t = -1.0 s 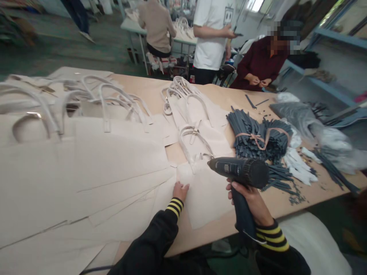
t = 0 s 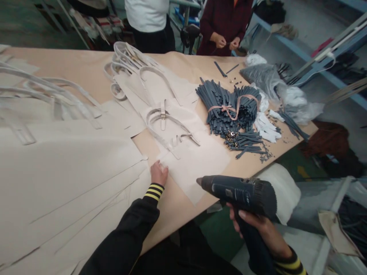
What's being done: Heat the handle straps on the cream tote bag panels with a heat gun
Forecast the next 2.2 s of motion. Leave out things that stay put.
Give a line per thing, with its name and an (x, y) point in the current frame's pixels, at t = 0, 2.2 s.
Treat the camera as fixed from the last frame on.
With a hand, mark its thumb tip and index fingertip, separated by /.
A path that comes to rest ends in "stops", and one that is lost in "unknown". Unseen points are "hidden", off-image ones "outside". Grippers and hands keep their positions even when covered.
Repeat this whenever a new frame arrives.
dark blue heat gun: (241, 195) (223, 151)
left hand: (166, 167)/(161, 161) (151, 170)/(152, 169)
right hand: (238, 211)/(229, 208) (216, 162)/(211, 160)

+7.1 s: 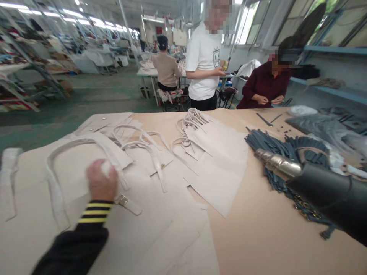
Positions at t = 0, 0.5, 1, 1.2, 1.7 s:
dark blue heat gun: hidden hidden outside (348, 261) (272, 210)
cream tote panel with handle: (218, 176) (230, 201) (239, 219) (239, 231) (235, 232)

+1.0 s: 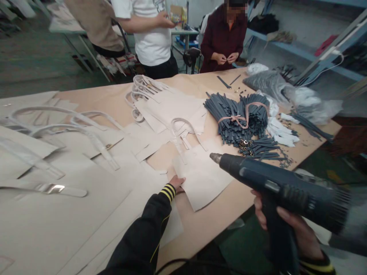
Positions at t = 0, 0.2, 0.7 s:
dark blue heat gun: (281, 191) (239, 177) (195, 159)
cream tote panel with handle: (201, 176) (200, 184) (197, 186)
left hand: (187, 180)/(187, 176) (185, 182)/(184, 180) (179, 188)/(177, 190)
right hand: (279, 207)/(259, 192) (237, 192)/(228, 188) (191, 173)/(190, 173)

